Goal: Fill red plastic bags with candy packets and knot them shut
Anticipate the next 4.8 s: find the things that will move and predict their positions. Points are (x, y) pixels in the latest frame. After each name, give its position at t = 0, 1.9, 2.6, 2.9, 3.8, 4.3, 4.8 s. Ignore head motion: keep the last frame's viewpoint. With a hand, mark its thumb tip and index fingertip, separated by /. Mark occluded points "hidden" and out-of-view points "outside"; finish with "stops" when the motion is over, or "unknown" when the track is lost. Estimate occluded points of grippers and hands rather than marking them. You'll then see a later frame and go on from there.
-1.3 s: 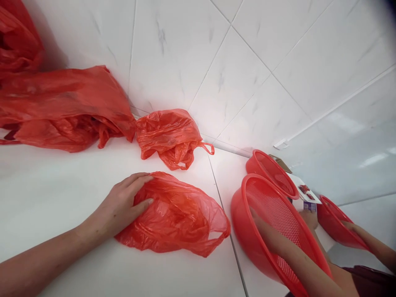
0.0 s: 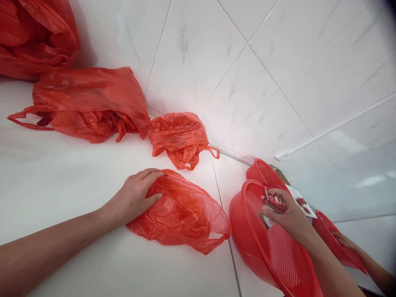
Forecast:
handful of red and white candy packets: (271, 205) (184, 206) stops
left hand: (158, 191)/(165, 175) (155, 194)/(166, 177) (157, 193)/(166, 176) (157, 193)/(165, 176) (143, 193)/(166, 172) (145, 192)/(165, 171) (149, 189)/(162, 166)

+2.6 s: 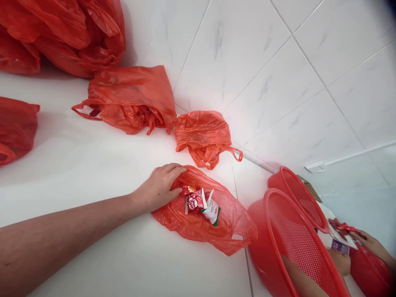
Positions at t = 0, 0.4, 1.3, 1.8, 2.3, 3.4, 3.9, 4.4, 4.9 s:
red plastic bag: (203, 214) (203, 214) (201, 217) (197, 211) (195, 210) (232, 205) (251, 187) (215, 189) (220, 194)
left hand: (179, 186)/(188, 172) (179, 187)/(188, 171) (167, 185)/(189, 168) (168, 184)/(188, 167) (173, 181)/(185, 162) (201, 136)/(209, 102) (263, 71)/outside (200, 181)/(202, 127) (209, 151)/(211, 151)

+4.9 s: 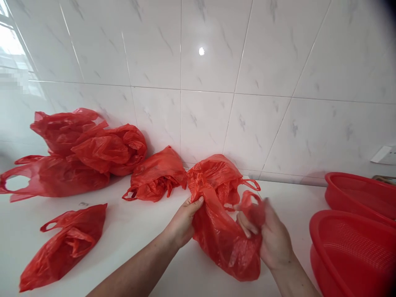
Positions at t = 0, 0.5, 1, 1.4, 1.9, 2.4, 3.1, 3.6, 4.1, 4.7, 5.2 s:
red plastic bag: (226, 238) (217, 260) (221, 262) (220, 260) (222, 261) (225, 253) (233, 248) (228, 248) (230, 257) (150, 246) (106, 231)
left hand: (204, 197)/(209, 196) (217, 222)/(219, 224) (217, 231)/(221, 215) (210, 218)/(215, 212) (211, 230)/(213, 225) (205, 225)/(208, 229) (219, 245)/(221, 257) (211, 227)/(210, 237) (226, 252)/(228, 232) (128, 231)/(148, 228) (112, 224)/(126, 205)
right hand: (267, 198)/(238, 208) (212, 224)/(206, 218) (220, 216)/(217, 224) (221, 223)/(218, 227) (227, 225)/(221, 217) (237, 211)/(233, 210) (251, 215)/(249, 211) (250, 205)/(250, 221) (241, 217)/(245, 229) (241, 220)/(245, 226) (235, 213)/(237, 208)

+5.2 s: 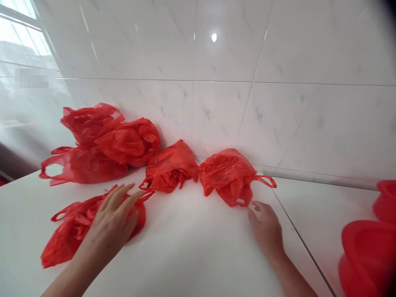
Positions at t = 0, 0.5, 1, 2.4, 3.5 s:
red plastic bag: hidden hidden (220, 202) (245, 227) hidden
left hand: (133, 210)/(144, 193) (236, 192)/(243, 174) (240, 179)/(244, 163) (203, 211)/(201, 216) (238, 267)/(252, 247)
right hand: (248, 208)/(250, 203) (230, 215)/(227, 194) (205, 243)/(209, 247) (321, 242)/(305, 234) unknown

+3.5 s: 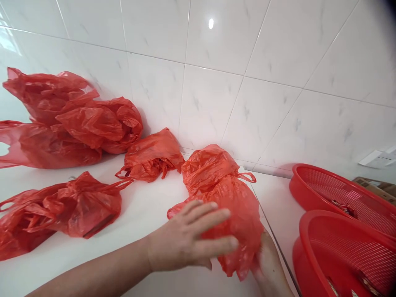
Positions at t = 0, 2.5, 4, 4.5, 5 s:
red plastic bag: hidden (199, 269) (210, 243) stops
left hand: (213, 252)/(228, 232) (191, 239)/(203, 233) (193, 214)/(193, 209) stops

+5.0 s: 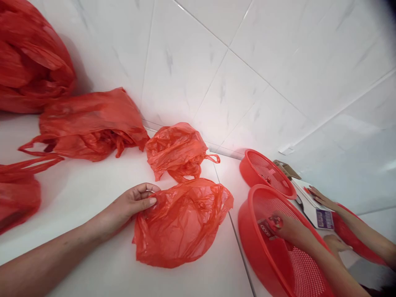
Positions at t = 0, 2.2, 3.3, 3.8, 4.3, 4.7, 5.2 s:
red plastic bag: (181, 223) (179, 225) (181, 223) (180, 223) (177, 225) (182, 223) (187, 203)
handful of red and brown candy packets: (270, 226) (178, 214) (178, 214) (178, 214) (178, 214) (178, 214) hidden
left hand: (160, 199)/(159, 195) (158, 199)/(158, 192) (156, 198)/(158, 191) (155, 198)/(157, 192) (154, 200)/(156, 193) (156, 199)/(156, 189) (150, 167)/(149, 148)
right hand: (273, 225)/(272, 221) (260, 208)/(258, 209) unknown

